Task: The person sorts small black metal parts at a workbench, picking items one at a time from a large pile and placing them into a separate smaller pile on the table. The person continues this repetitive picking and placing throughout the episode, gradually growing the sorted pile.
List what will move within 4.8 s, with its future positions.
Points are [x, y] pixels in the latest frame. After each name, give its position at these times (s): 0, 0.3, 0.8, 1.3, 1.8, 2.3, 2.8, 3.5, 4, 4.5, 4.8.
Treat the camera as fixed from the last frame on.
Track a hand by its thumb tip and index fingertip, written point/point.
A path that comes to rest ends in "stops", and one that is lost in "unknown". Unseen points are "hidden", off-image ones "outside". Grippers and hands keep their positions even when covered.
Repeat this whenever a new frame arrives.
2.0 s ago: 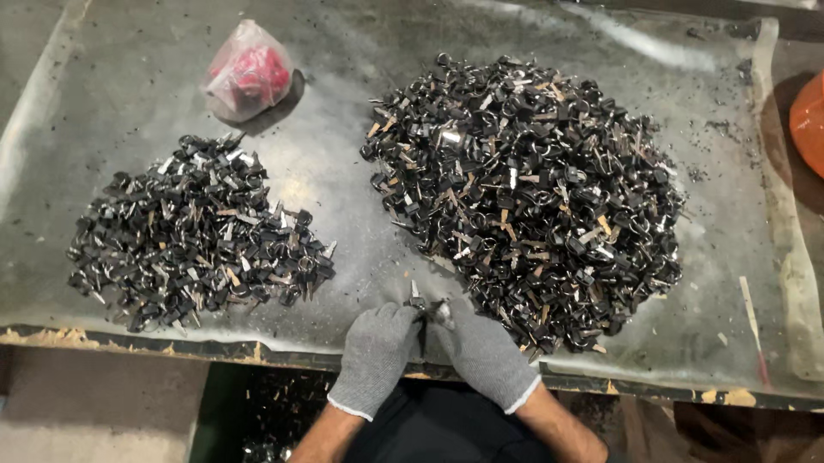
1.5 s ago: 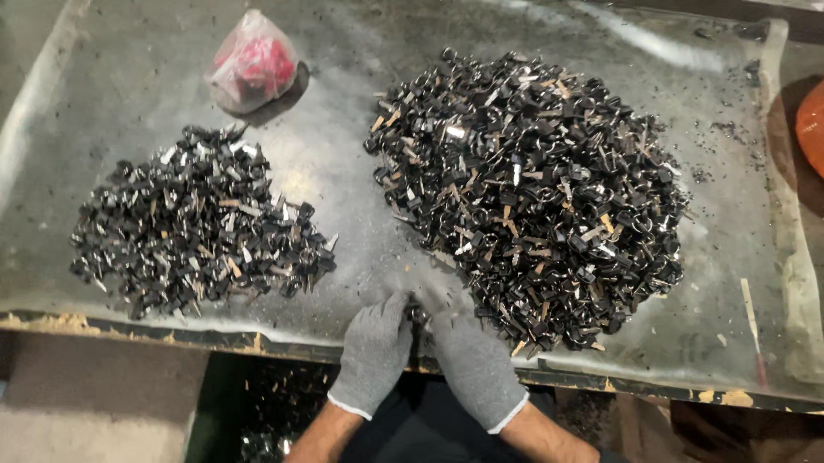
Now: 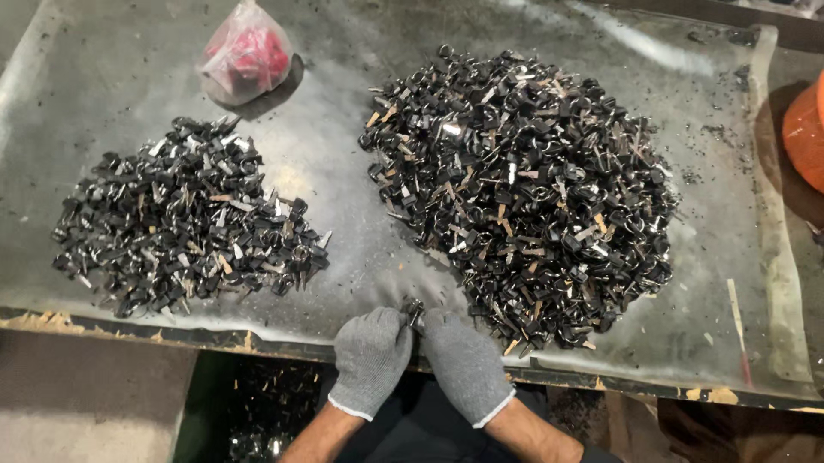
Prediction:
black-headed keys on a ring: [413, 311] [412, 303] [416, 310] [421, 317] [414, 322] [425, 356] hidden hidden hidden hidden hidden
small metal trimming blade: hidden [446, 300] [430, 312] [441, 290] [432, 322] [448, 330] [444, 321] [437, 330] [437, 327] hidden hidden
left hand: [407, 327]/[401, 322] [406, 322]/[397, 322] [406, 325]/[403, 329] [399, 333]/[404, 324] [405, 347]/[397, 339] [411, 355]/[406, 355] [325, 261]/[315, 255] [403, 242]/[406, 217] [404, 321]/[400, 292] [402, 319]/[407, 299] [405, 314]/[407, 306]
right hand: [427, 344]/[432, 294] [437, 319]/[442, 306] [427, 329]/[436, 306] [432, 305]/[436, 308] [414, 344]/[419, 281] [437, 349]/[434, 312] [427, 332]/[444, 298] [424, 343]/[439, 305] [434, 345]/[449, 307] [434, 329]/[437, 310] [447, 322]/[444, 307]

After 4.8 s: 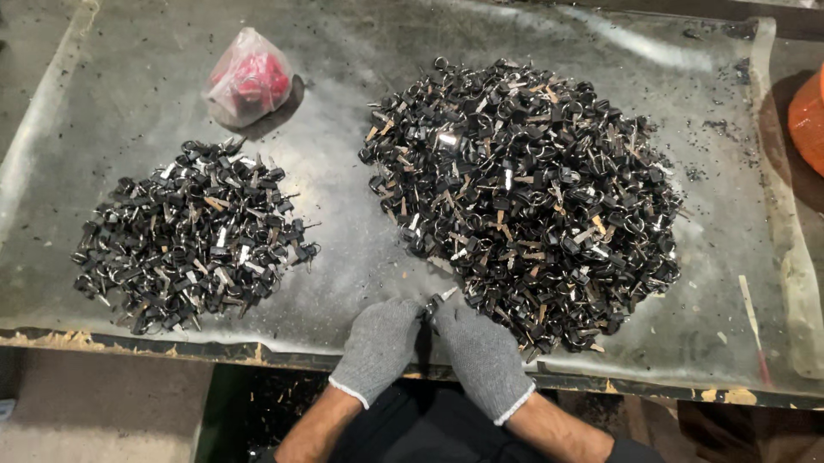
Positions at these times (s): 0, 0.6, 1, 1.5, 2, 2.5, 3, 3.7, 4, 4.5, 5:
left hand: [412, 322]/[414, 314] [414, 321]/[416, 314] [414, 320]/[414, 313] [414, 332]/[418, 317] [417, 329]/[421, 316] [417, 329]/[422, 314] [412, 327]/[417, 299] [415, 334]/[409, 332] [417, 339]/[411, 339] [413, 333]/[421, 319] [422, 321]/[411, 306]
right hand: [455, 329]/[451, 314] [446, 329]/[455, 304] [454, 329]/[456, 312] [444, 340]/[455, 304] [450, 333]/[454, 309] [456, 336]/[462, 318] [448, 335]/[453, 312] [445, 345]/[459, 325] [436, 342]/[447, 329] [444, 356]/[457, 337] [444, 342]/[459, 294]

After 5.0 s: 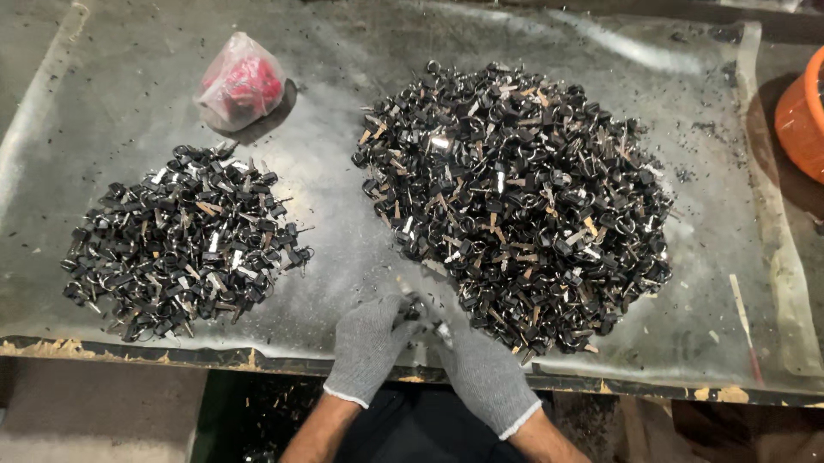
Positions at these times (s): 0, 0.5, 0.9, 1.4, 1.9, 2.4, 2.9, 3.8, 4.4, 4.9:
black-headed keys on a ring: [412, 306] [416, 307] [418, 308] [425, 307] [420, 304] [421, 318] [422, 314] [439, 359] hidden hidden
small metal trimming blade: [443, 332] [434, 327] hidden hidden hidden hidden [431, 324] [461, 361] [446, 332] [441, 330]
left hand: [418, 324]/[406, 310] [411, 333]/[412, 321] [407, 330]/[409, 324] [407, 331]/[411, 319] [403, 337]/[412, 312] [407, 342]/[408, 332] [402, 330]/[397, 329] [434, 372]/[425, 363] [411, 329]/[398, 310] [407, 329]/[408, 319]
right hand: [440, 345]/[455, 297] [430, 339]/[439, 320] [444, 343]/[442, 309] [436, 330]/[446, 318] [427, 342]/[431, 320] [436, 349]/[444, 332] [437, 346]/[447, 325] [446, 371]/[442, 350] [439, 349]/[461, 316] [439, 340]/[443, 327]

